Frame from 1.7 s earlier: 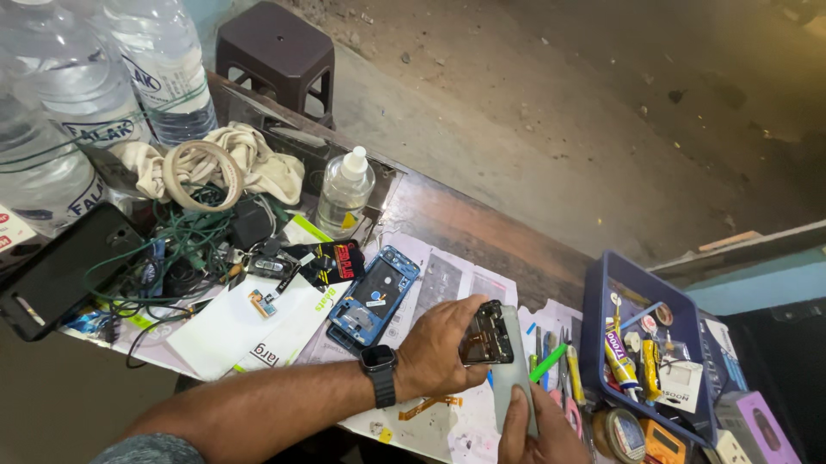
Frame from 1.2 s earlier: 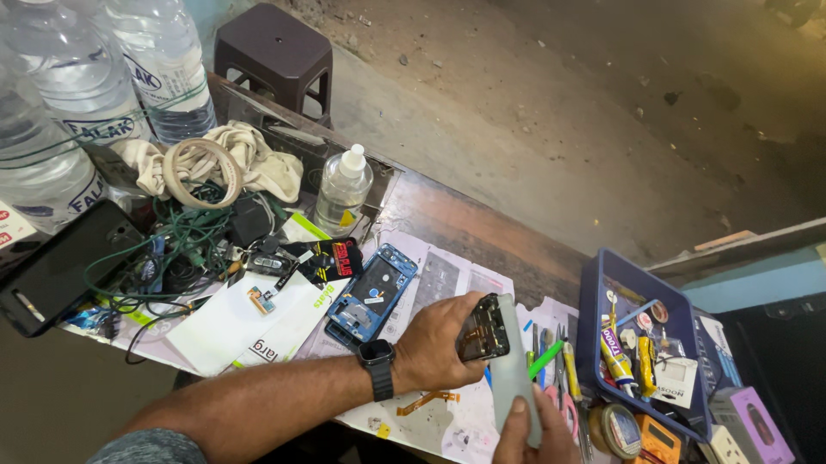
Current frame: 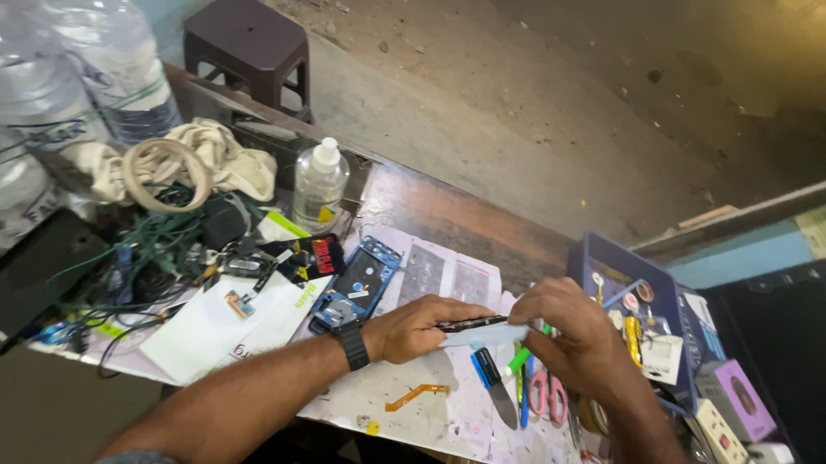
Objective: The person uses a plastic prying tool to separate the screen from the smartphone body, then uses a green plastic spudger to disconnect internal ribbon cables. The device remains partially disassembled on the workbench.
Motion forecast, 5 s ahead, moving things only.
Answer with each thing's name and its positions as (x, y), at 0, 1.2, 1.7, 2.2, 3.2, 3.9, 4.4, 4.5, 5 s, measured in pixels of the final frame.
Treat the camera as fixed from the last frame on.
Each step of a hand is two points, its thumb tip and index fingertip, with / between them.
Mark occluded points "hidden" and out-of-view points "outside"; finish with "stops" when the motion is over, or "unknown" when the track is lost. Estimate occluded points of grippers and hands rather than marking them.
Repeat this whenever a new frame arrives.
black smartphone with exposed internals: (467, 324) (466, 330) (469, 325) (471, 344) (468, 346) (471, 348) (474, 348) (472, 345) (467, 332)
plastic prying card with purple print and pale back: (488, 335) (530, 361) (528, 341) (546, 390) (541, 397) (554, 372) (540, 361) (529, 359) (488, 335)
left hand: (437, 343)/(494, 315) (470, 366)/(494, 332) (469, 368)/(488, 331) (460, 361)/(485, 344) (455, 364)/(480, 349) (451, 390)/(482, 335) (450, 357)/(462, 349) (450, 355)/(466, 343) (446, 353)/(456, 338)
right hand: (525, 335)/(516, 317) (536, 348)/(528, 333) (520, 342)/(513, 333) (514, 359)/(515, 348) (507, 366)/(511, 352) (525, 358)/(540, 350) (546, 345)/(545, 341) (537, 345)/(536, 341) (518, 336)/(501, 322)

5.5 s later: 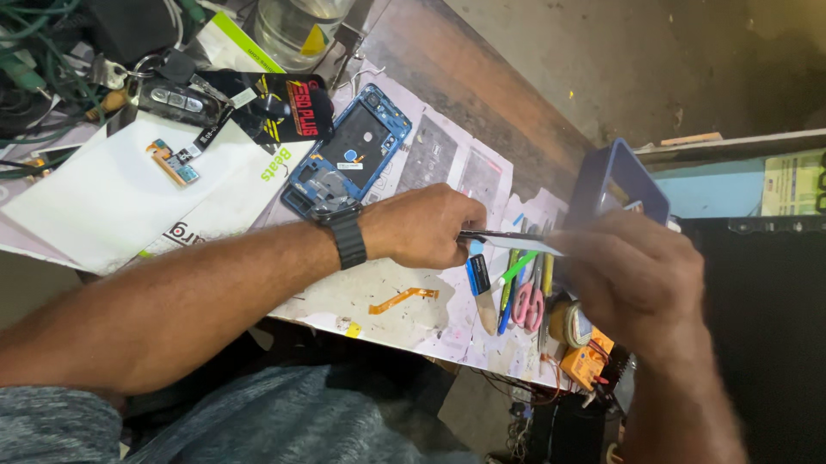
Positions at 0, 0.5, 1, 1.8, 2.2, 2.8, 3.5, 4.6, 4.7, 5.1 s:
black smartphone with exposed internals: (488, 235) (497, 232) (488, 226) (497, 239) (494, 243) (494, 257) (479, 253) (512, 226) (514, 225) (535, 248)
plastic prying card with purple print and pale back: (523, 242) (528, 230) (532, 223) (531, 219) (518, 233) (525, 256) (493, 247) (479, 174) (483, 176) (498, 205)
left hand: (458, 255)/(466, 240) (467, 253)/(471, 240) (469, 253)/(481, 233) (456, 260)/(472, 242) (452, 257)/(487, 240) (450, 257)/(479, 251) (452, 265)/(475, 251) (479, 236)/(504, 233) (474, 250)/(507, 234) (459, 234)/(495, 237)
right hand: (564, 237)/(553, 238) (549, 224)/(554, 231) (543, 236)/(545, 213) (567, 221)/(569, 221) (577, 241)/(574, 255) (563, 248)/(563, 260) (528, 243)/(514, 247) (544, 238)/(539, 220) (550, 236)/(543, 221) (575, 246)/(559, 215)

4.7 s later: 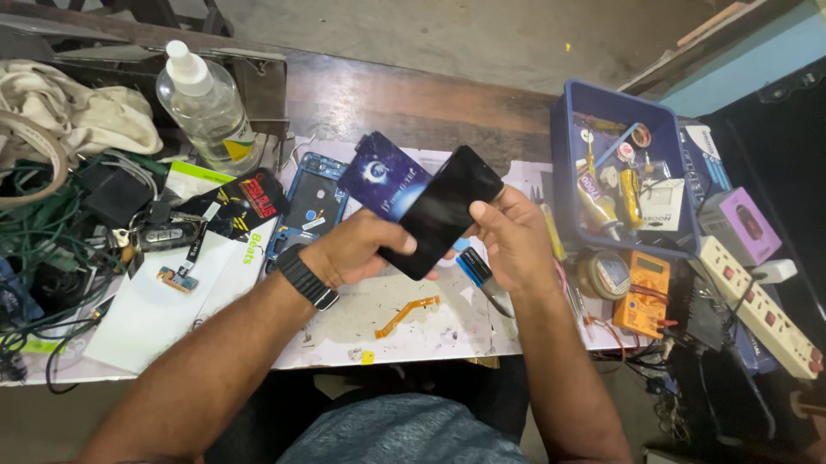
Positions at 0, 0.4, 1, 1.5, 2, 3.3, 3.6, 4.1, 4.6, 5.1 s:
black smartphone with exposed internals: (441, 211) (457, 224) (406, 229) (382, 193) (392, 186) (396, 192) stops
plastic prying card with purple print and pale back: (391, 182) (405, 201) (357, 260) (364, 254) (378, 249) (387, 238) (388, 239) (389, 242) stops
left hand: (408, 248)/(441, 221) (375, 240)/(418, 230) (378, 170)/(432, 178) (310, 157)/(380, 142) (343, 176)/(377, 140) (322, 165)/(382, 148) (323, 183)/(384, 151) (317, 156)/(381, 149) stops
right hand: (479, 207)/(471, 196) (493, 207)/(474, 185) (422, 201)/(441, 173) (376, 283)/(361, 286) (392, 256)/(377, 255) (398, 250)/(381, 251) (401, 249)/(386, 252) stops

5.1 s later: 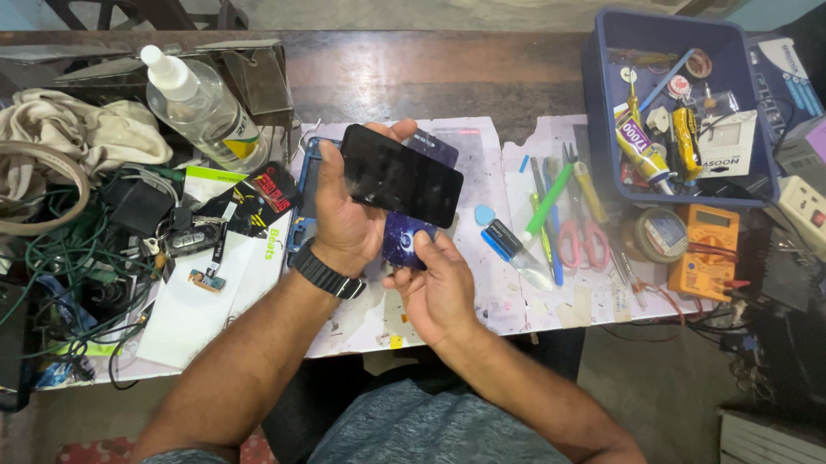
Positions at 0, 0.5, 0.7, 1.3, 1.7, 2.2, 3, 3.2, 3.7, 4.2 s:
black smartphone with exposed internals: (401, 175) (405, 177) (401, 180) (411, 208) (411, 218) (413, 231) (434, 227) (414, 214) (404, 217) (384, 220)
plastic prying card with purple print and pale back: (416, 226) (417, 227) (406, 230) (394, 257) (394, 251) (393, 257) (495, 232) (499, 214) (516, 176) (511, 176)
left hand: (315, 145)/(384, 133) (322, 147)/(387, 135) (313, 140)/(388, 135) (346, 174)/(430, 151) (346, 176)/(441, 161) (364, 195)/(453, 183) (430, 245)/(467, 233) (422, 209)/(462, 192) (389, 158)/(434, 172) (363, 143)/(406, 163)
right hand: (426, 234)/(411, 235) (429, 233)/(414, 235) (418, 253)/(400, 263) (452, 205)/(461, 165) (463, 188)/(460, 181) (477, 206)/(474, 194) (505, 224)/(503, 217) (543, 204)/(540, 188) (564, 160)/(590, 132) (397, 258)/(419, 187)

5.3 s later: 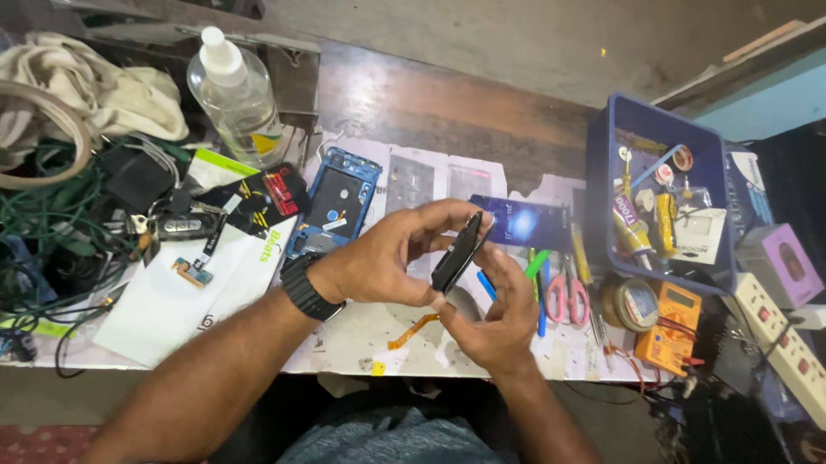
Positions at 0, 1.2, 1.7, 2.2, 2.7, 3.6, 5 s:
black smartphone with exposed internals: (461, 251) (460, 259) (496, 252) (511, 239) (510, 238) (509, 237) (476, 277)
left hand: (442, 304)/(484, 215) (469, 260)/(457, 210) (452, 257)/(447, 204) (474, 319)/(481, 288) (473, 316)/(476, 301) (474, 325)/(472, 304) (435, 263)/(485, 234)
right hand: (436, 299)/(495, 251) (465, 308)/(457, 256) (525, 279)/(483, 244) (536, 285)/(519, 234) (525, 286)/(509, 233) (526, 285)/(505, 235) (524, 259)/(457, 267)

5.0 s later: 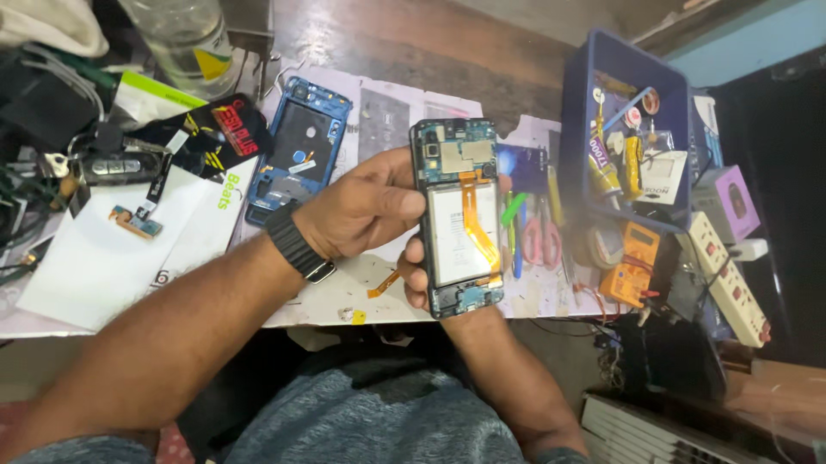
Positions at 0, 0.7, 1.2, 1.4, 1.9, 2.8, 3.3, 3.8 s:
black smartphone with exposed internals: (458, 218) (413, 138) (419, 146) (417, 146) (421, 152) (418, 150) (401, 121) (401, 126)
left hand: (415, 201)/(469, 167) (376, 102)/(436, 105) (385, 111)/(447, 118) (382, 113)/(443, 122) (392, 119)/(444, 125) (387, 115)/(443, 116) (360, 86)/(425, 81) (362, 91)/(426, 89)
right hand: (506, 197)/(436, 206) (555, 266)/(563, 253) (513, 247)/(521, 235) (553, 239)/(555, 230) (593, 246)/(598, 234) (596, 280)/(599, 268) (556, 229)/(561, 218) (532, 205)/(547, 189)

